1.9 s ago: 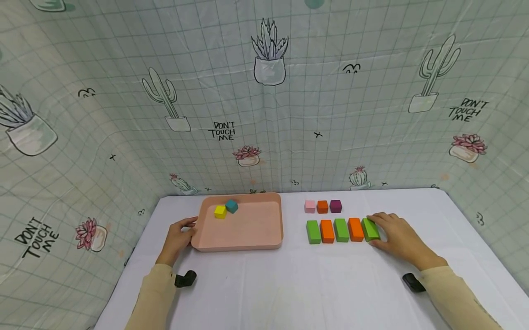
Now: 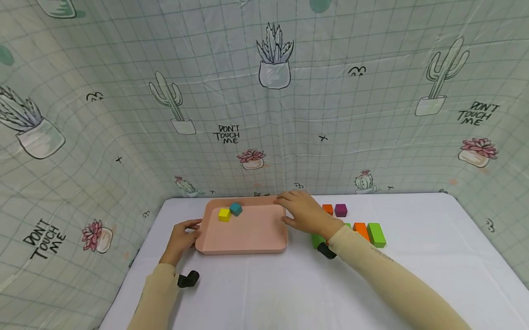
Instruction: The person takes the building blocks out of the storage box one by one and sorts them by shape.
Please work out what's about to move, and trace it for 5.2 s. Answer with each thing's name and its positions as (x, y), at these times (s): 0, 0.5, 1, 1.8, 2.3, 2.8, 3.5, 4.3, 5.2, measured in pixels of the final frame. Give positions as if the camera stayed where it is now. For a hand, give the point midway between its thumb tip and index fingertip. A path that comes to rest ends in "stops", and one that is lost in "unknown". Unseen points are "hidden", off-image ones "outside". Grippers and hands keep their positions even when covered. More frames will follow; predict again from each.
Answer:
teal cube block: (236, 209) (236, 209) (236, 209) (235, 210) (235, 213) (243, 217) (262, 208) (314, 200) (361, 206)
right hand: (280, 210) (256, 210) (245, 209) (238, 211) (238, 211) (245, 215) (263, 207) (314, 202) (361, 206)

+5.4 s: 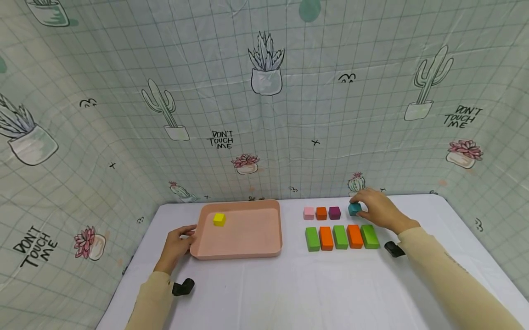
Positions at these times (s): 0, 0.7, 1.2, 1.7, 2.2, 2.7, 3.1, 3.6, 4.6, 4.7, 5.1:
right hand: (354, 209) (349, 212) (348, 211) (344, 209) (323, 213) (297, 221) (276, 223) (249, 224) (230, 220) stops

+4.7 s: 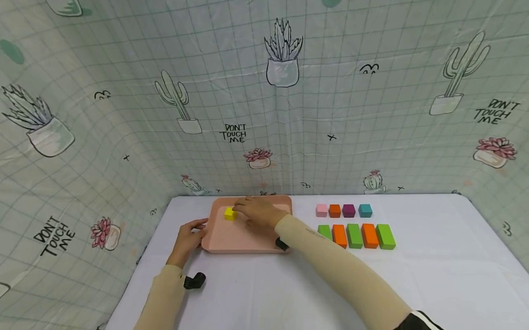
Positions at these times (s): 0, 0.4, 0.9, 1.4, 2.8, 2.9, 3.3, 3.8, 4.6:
yellow cube block: (230, 214) (230, 214) (230, 216) (233, 218) (270, 209) (275, 207) (301, 208) (334, 210) (378, 214)
right hand: (242, 215) (238, 215) (237, 215) (239, 215) (272, 208) (277, 208) (302, 209) (335, 211) (378, 215)

